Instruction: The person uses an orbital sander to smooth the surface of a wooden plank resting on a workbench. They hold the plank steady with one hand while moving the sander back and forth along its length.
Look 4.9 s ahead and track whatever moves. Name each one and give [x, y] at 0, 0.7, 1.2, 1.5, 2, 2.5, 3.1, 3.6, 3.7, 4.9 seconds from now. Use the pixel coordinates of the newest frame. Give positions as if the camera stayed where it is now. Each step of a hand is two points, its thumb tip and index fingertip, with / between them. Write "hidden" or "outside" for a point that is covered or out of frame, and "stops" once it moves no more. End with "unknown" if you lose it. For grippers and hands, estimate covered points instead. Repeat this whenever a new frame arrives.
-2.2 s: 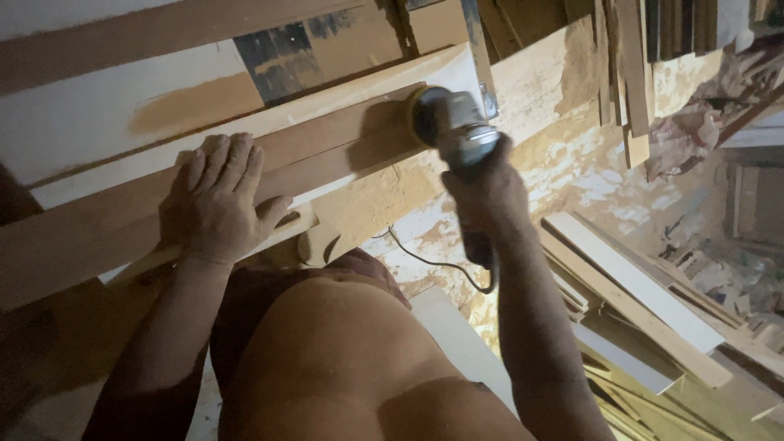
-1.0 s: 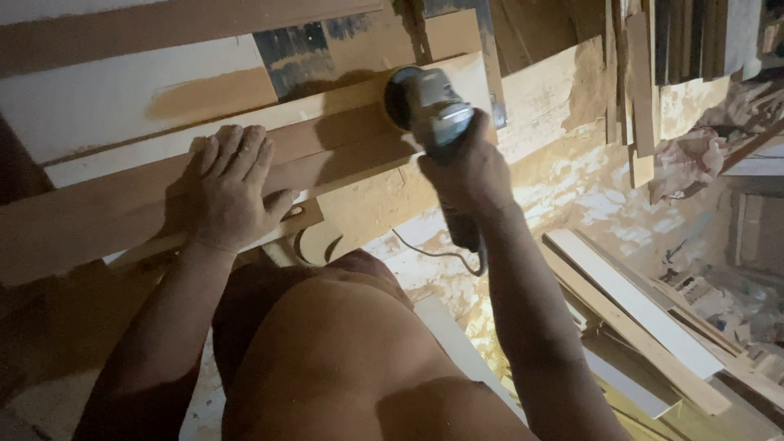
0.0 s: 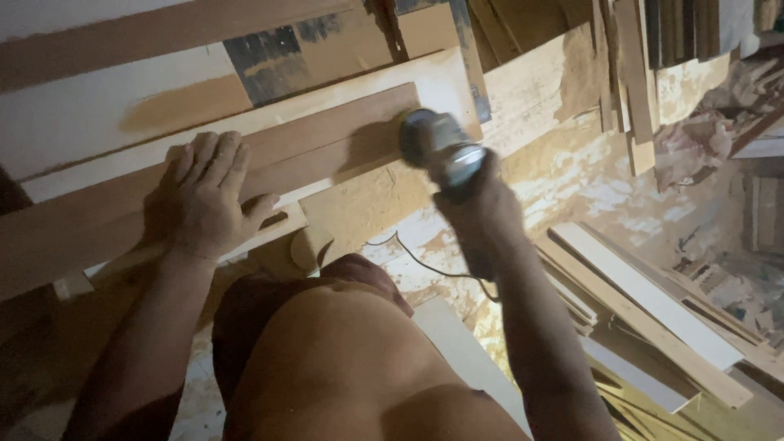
corded sander with yellow disc: [457, 173] [461, 153] [496, 174] [531, 260] [501, 316] [501, 320] [494, 329] [498, 319] [496, 316] [352, 197]
narrow brown wooden plank: [196, 168] [196, 168] [196, 168] [196, 171] [231, 198] [229, 207] [220, 163] [221, 157] [218, 157] [184, 182]
narrow brown wooden plank: [208, 205] [208, 205] [208, 205] [221, 203] [255, 229] [235, 240] [209, 211] stops
left hand: [272, 193]/[245, 148] [272, 197]/[244, 149] [274, 199]/[247, 155] [256, 223]/[206, 154] [227, 235]/[222, 202] [208, 230]/[215, 211] [209, 205]/[175, 168] [217, 179]/[199, 146] [220, 177]/[200, 150] [244, 224]/[198, 177]
right hand: [437, 197]/[475, 163] [439, 171]/[484, 148] [473, 190]/[518, 169] [516, 260]/[554, 248] [486, 309]/[516, 308] [483, 315]/[515, 315] [480, 328]/[510, 326] [481, 328]/[516, 318] [478, 322]/[515, 310] [333, 228]/[376, 173]

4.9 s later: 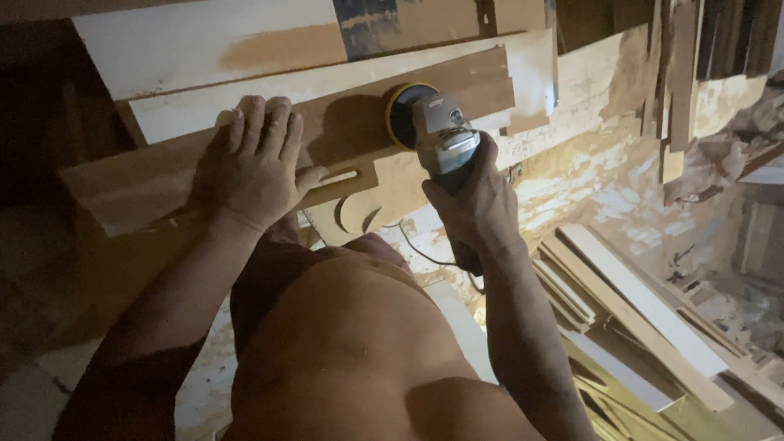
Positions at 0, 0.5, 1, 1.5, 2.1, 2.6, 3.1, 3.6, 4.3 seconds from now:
corded sander with yellow disc: [450, 157] [417, 156] [479, 139] [529, 130] [517, 109] [536, 103] [436, 117] [468, 106] [481, 144]
right hand: [427, 185]/[476, 136] [404, 188]/[445, 138] [458, 165]/[505, 131] [506, 148]/[555, 125] [497, 134]/[545, 103] [511, 125]/[566, 100] [420, 154]/[458, 105] [450, 137]/[493, 96] [462, 174]/[506, 139]

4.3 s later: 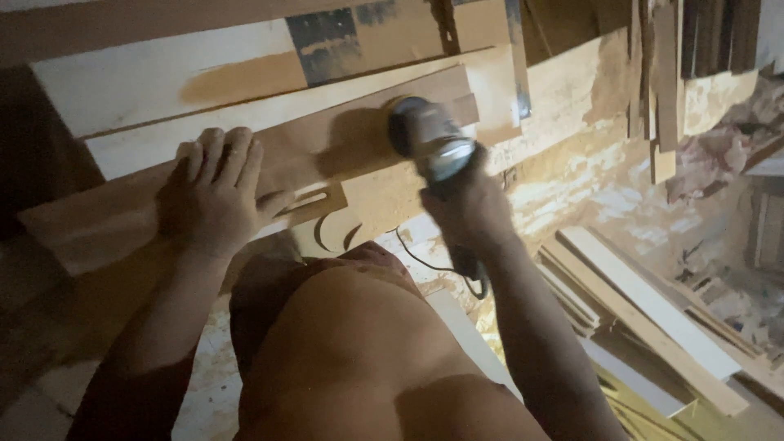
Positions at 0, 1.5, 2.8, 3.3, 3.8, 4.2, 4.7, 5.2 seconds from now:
corded sander with yellow disc: [445, 164] [422, 179] [274, 214] [386, 172] [474, 152] [439, 164] [356, 190] [494, 150]
left hand: [296, 193]/[259, 145] [193, 233]/[167, 188] [185, 214]/[162, 190] [201, 224]/[159, 187] stops
right hand: [428, 194]/[469, 158] [406, 207]/[443, 174] [272, 253]/[302, 207] [368, 202]/[409, 167] [450, 170]/[499, 153] [415, 190]/[459, 166] [346, 226]/[380, 187] [469, 168]/[519, 149]

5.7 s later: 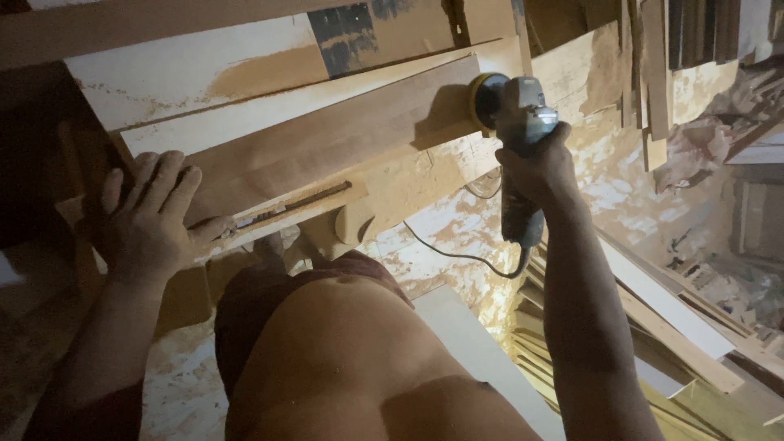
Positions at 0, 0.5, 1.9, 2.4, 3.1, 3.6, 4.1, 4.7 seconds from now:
corded sander with yellow disc: [524, 137] [519, 129] [361, 168] [348, 148] [352, 155] [382, 168] [330, 191] [464, 152]
narrow brown wooden plank: [270, 140] [270, 140] [349, 116] stops
narrow brown wooden plank: [287, 170] [287, 170] [359, 146] stops
left hand: [238, 208]/[195, 177] [230, 199]/[192, 175] [250, 192]/[225, 145] [206, 182]/[215, 141] [212, 183]/[198, 128] [256, 193]/[202, 128] [230, 182]/[208, 127] [259, 188]/[210, 124]
right hand: [503, 155]/[546, 139] [500, 145]/[540, 130] [352, 204]/[384, 152] [340, 183]/[372, 139] [338, 191]/[373, 147] [370, 205]/[407, 159] [325, 228]/[352, 171] [442, 181]/[482, 150]

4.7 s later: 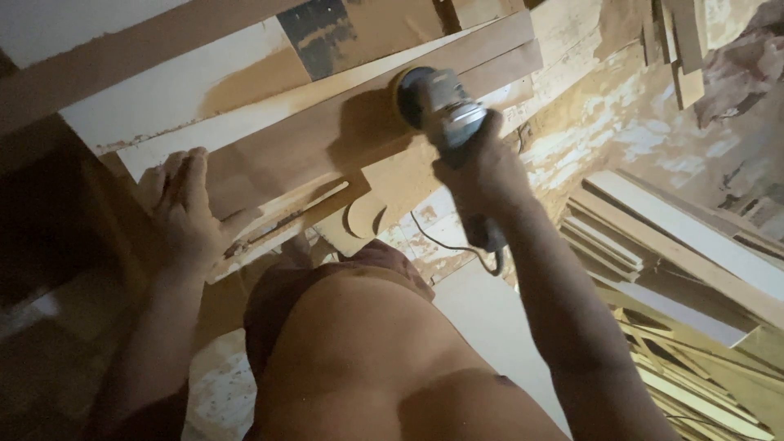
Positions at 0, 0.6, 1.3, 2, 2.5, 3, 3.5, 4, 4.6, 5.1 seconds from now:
corded sander with yellow disc: [459, 132] [557, 93] [537, 261] [528, 283] [523, 273] [524, 258] [526, 277] [548, 283] [444, 150] [414, 148]
narrow brown wooden plank: [345, 111] [345, 111] [338, 102] [346, 125] [216, 63] [208, 180] [233, 179] [280, 185] [266, 192] [266, 192]
narrow brown wooden plank: [359, 141] [359, 141] [354, 133] [361, 147] [236, 65] [208, 153] [224, 140] [254, 155] [239, 163] [239, 163]
left hand: [262, 203]/[200, 152] [265, 205]/[210, 152] [368, 176]/[351, 104] [358, 181]/[347, 141] [312, 139]/[254, 105] [255, 120]/[259, 161] [312, 194]/[264, 140] [336, 175]/[312, 134] [321, 178]/[289, 128] [317, 182]/[289, 126]
right hand: [441, 166]/[479, 126] [536, 110]/[577, 90] [534, 250]/[535, 255] [521, 272]/[522, 283] [520, 267]/[520, 269] [520, 252]/[520, 255] [522, 269]/[522, 267] [538, 287]/[558, 271] [422, 180]/[468, 125] [398, 179]/[436, 129]

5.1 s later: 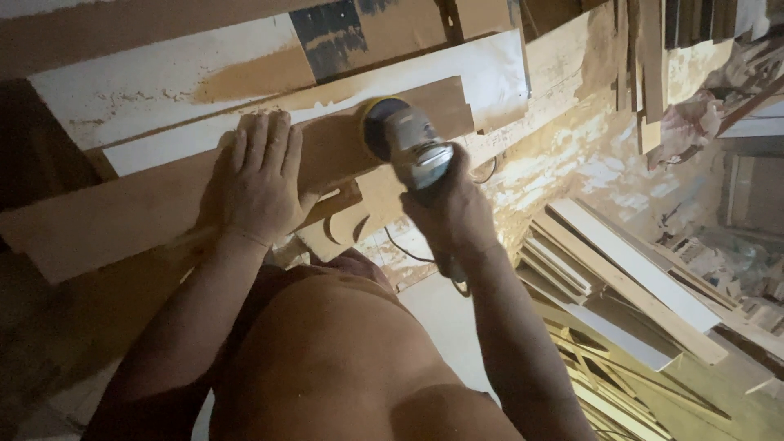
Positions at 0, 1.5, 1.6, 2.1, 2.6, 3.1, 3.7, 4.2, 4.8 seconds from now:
corded sander with yellow disc: [424, 168] [475, 149] [483, 142] [488, 138] [466, 130] [412, 137] [493, 137] [467, 133] [440, 132]
left hand: [316, 187]/[297, 128] [323, 182]/[301, 128] [323, 183]/[301, 132] [321, 182]/[301, 131] [323, 179]/[300, 130] [306, 171]/[294, 143] [327, 177]/[301, 128] [323, 180]/[302, 131] [319, 182]/[301, 130]
right hand: [404, 197]/[447, 153] [455, 173]/[501, 141] [461, 162]/[508, 133] [464, 158]/[513, 130] [444, 152]/[492, 120] [394, 171]/[437, 125] [468, 154]/[518, 129] [451, 163]/[491, 132] [419, 162]/[464, 125]

